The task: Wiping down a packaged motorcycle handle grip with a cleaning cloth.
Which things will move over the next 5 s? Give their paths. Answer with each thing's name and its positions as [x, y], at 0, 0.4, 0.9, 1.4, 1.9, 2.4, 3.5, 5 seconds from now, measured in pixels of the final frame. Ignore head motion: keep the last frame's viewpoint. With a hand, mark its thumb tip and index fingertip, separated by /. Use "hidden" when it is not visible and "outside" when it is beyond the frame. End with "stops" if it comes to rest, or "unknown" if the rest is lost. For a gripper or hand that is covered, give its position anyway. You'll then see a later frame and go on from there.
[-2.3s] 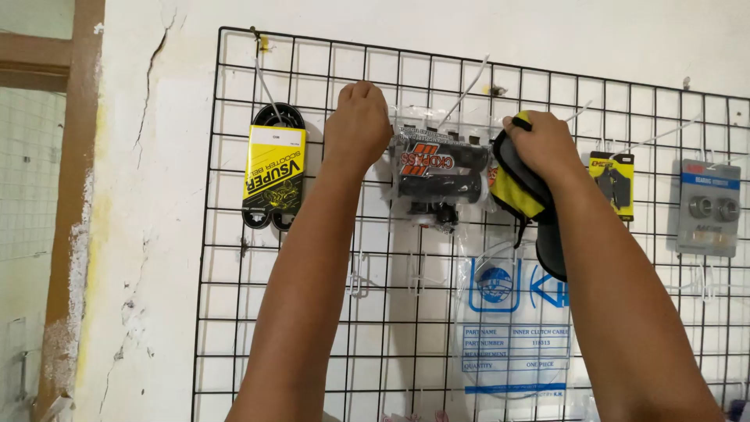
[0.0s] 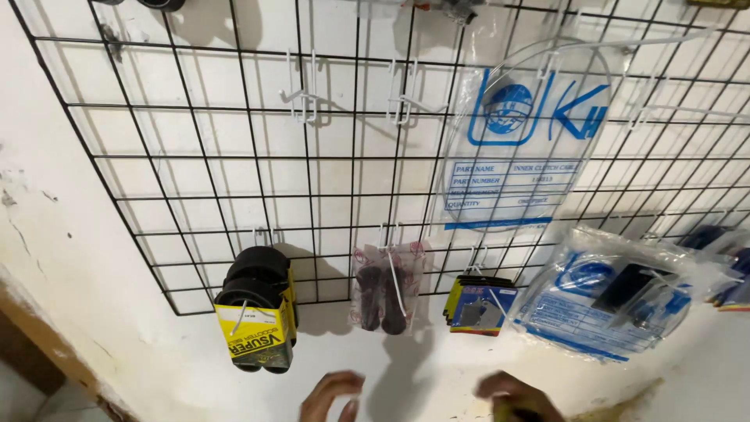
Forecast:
yellow and grey cleaning cloth: [516, 411] [429, 349] [432, 360] [495, 393] outside outside outside outside
black handle grips in clear bag with pink print: [387, 287] [383, 276] [395, 285] [449, 346] [494, 370] [454, 410] outside outside
left hand: [364, 391]/[364, 375] [365, 315]/[346, 287] [378, 329]/[370, 299] [411, 383]/[407, 340] [453, 404]/[483, 362] outside outside outside
right hand: [483, 405]/[457, 376] [425, 293]/[430, 264] [430, 310]/[430, 304] [490, 386]/[483, 367] outside/[536, 410] outside outside outside

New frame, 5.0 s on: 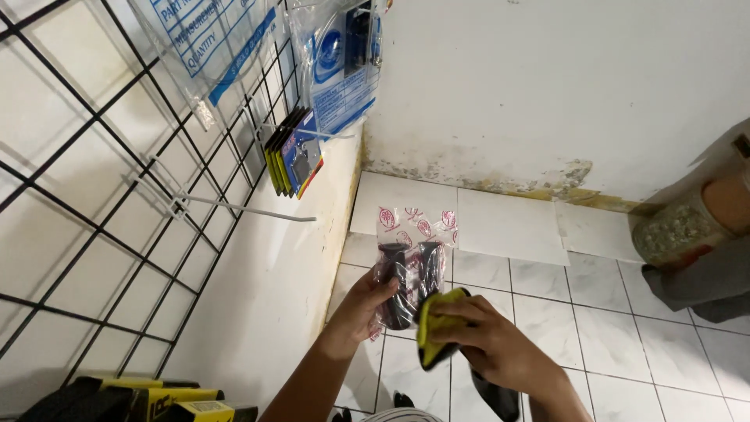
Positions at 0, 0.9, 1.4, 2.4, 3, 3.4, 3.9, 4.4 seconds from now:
yellow and grey cleaning cloth: [445, 328] [496, 293] [449, 271] [446, 266] [454, 284] [472, 329] [435, 304] [430, 315]
black handle grips in clear bag with pink print: [414, 272] [421, 281] [432, 306] [427, 323] [416, 292] [410, 280] [408, 278] [403, 279]
left hand: [395, 285]/[405, 268] [408, 302]/[413, 267] [427, 324]/[433, 282] [420, 337]/[428, 287] [412, 322]/[421, 271] [399, 307]/[398, 265] [399, 295]/[404, 267] [395, 280]/[404, 261]
right hand: [467, 351]/[436, 336] [499, 308]/[487, 282] [443, 298]/[419, 279] [444, 312]/[418, 292] [461, 316]/[441, 292] [494, 348]/[465, 342] [447, 339]/[423, 316] [420, 339]/[406, 331]

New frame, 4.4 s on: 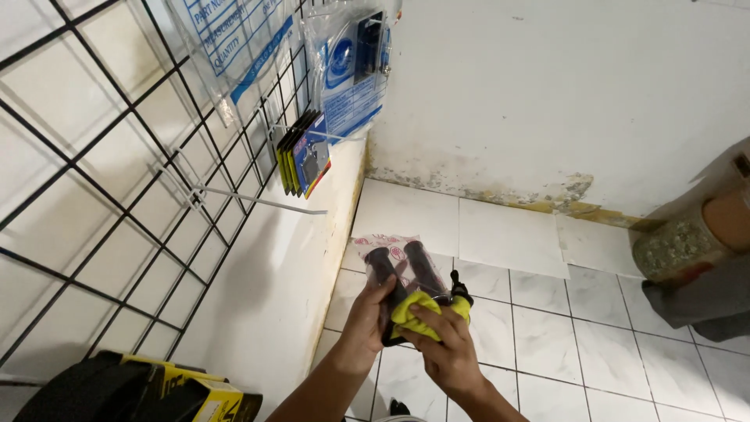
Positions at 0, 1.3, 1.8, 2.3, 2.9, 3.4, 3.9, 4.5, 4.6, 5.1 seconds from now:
yellow and grey cleaning cloth: [427, 314] [418, 318] [485, 286] [455, 330] [456, 358] [449, 360] [457, 317] [430, 263] [419, 269] [418, 242]
black handle grips in clear bag with pink print: [401, 279] [398, 273] [398, 283] [398, 280] [417, 299] [414, 296] [436, 270] [411, 227] [406, 231] [397, 247]
left hand: [393, 279]/[403, 262] [385, 281]/[398, 265] [391, 303]/[387, 256] [389, 310]/[393, 262] [399, 328]/[412, 281] [393, 320]/[405, 276] [397, 287]/[400, 249] [361, 254]/[404, 253] [354, 255]/[400, 245] [398, 291]/[406, 251]
right hand: [415, 338]/[402, 330] [410, 339]/[399, 333] [490, 282]/[487, 261] [471, 347]/[445, 337] [458, 321]/[451, 303] [447, 317]/[456, 318] [444, 299]/[456, 296] [394, 284]/[387, 250] [402, 294]/[383, 269] [411, 275]/[405, 244]

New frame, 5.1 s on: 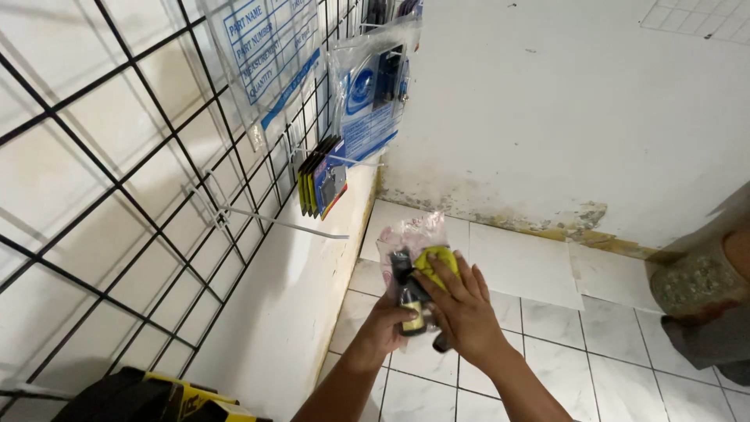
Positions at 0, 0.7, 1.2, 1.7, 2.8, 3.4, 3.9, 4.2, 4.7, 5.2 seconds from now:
yellow and grey cleaning cloth: [435, 272] [479, 336] [508, 299] [459, 347] [482, 306] [497, 304] [477, 300] [464, 322] [476, 349] [440, 307]
black handle grips in clear bag with pink print: [412, 275] [424, 295] [425, 287] [426, 299] [434, 337] [433, 312] [434, 327] [430, 323] [433, 332] [420, 341]
left hand: [413, 320]/[421, 280] [402, 332]/[422, 293] [422, 316]/[420, 274] [421, 335]/[427, 295] [412, 292]/[432, 282] [403, 276]/[427, 266] [405, 294]/[433, 284] [406, 295]/[433, 284] [399, 297]/[434, 289] [400, 297]/[426, 300]
right hand: [427, 306]/[421, 274] [467, 299]/[463, 281] [523, 292]/[517, 260] [469, 306]/[463, 277] [475, 291]/[478, 273] [473, 336]/[475, 301] [482, 316]/[470, 284] [454, 344]/[440, 326] [481, 319]/[467, 292] [432, 340]/[415, 307]

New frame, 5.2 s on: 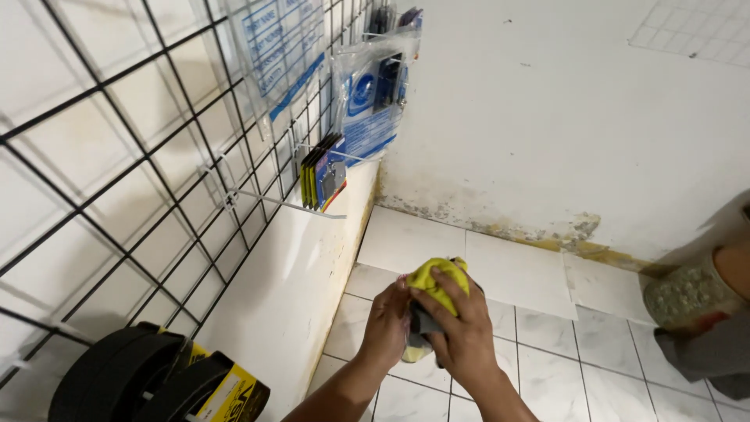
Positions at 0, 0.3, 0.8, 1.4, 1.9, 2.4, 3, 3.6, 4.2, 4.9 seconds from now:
yellow and grey cleaning cloth: [438, 293] [450, 324] [453, 299] [478, 270] [417, 266] [460, 285] [446, 300] [456, 301] [469, 305] [461, 314]
black handle grips in clear bag with pink print: [418, 326] [414, 309] [411, 306] [417, 288] [390, 279] [398, 288] [402, 303] [405, 303] [427, 312] [400, 312]
left hand: [401, 284]/[425, 288] [383, 282]/[412, 275] [379, 269]/[408, 269] [382, 259]/[404, 255] [368, 247]/[392, 240] [353, 251]/[381, 245] [365, 265]/[392, 263] [384, 279]/[377, 249] [427, 285]/[424, 283] [422, 285]/[415, 284]
right hand: [430, 325]/[415, 293] [454, 292]/[447, 286] [456, 321]/[459, 275] [486, 264]/[497, 250] [414, 286]/[386, 276] [463, 268]/[452, 245] [433, 290]/[455, 251] [442, 291]/[457, 269] [468, 297]/[478, 273] [457, 303]/[468, 280]

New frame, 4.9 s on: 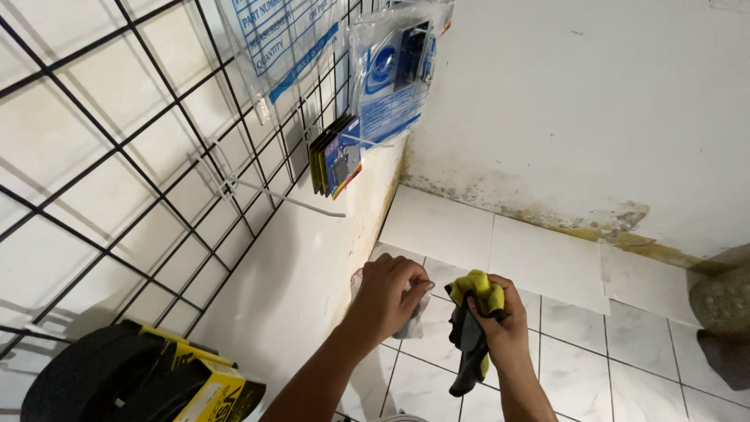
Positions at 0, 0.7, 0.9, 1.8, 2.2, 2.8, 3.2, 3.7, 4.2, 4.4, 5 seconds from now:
yellow and grey cleaning cloth: [473, 316] [467, 321] [476, 310] [435, 338] [486, 340] [478, 346] [424, 315] [450, 336] [426, 325] [425, 334] [458, 308]
black handle grips in clear bag with pink print: [404, 314] [407, 302] [418, 293] [404, 342] [436, 345] [409, 308] [407, 319] [398, 307] [394, 285] [393, 295] [404, 293]
left hand: [431, 287]/[422, 286] [376, 261]/[372, 260] [388, 273]/[383, 270] [421, 320]/[412, 314] [449, 327]/[444, 318] [407, 281]/[400, 275] [414, 293]/[412, 287] [399, 280]/[393, 276] [374, 263]/[369, 262] [369, 265]/[364, 264] [354, 253]/[349, 237]
right hand: [470, 305]/[484, 281] [457, 325]/[457, 309] [475, 323]/[469, 294] [445, 350]/[424, 305] [483, 349]/[466, 293] [478, 340]/[464, 304] [419, 313]/[422, 263] [447, 329]/[433, 301] [448, 304]/[448, 276] [435, 306]/[433, 291] [455, 311]/[438, 289]

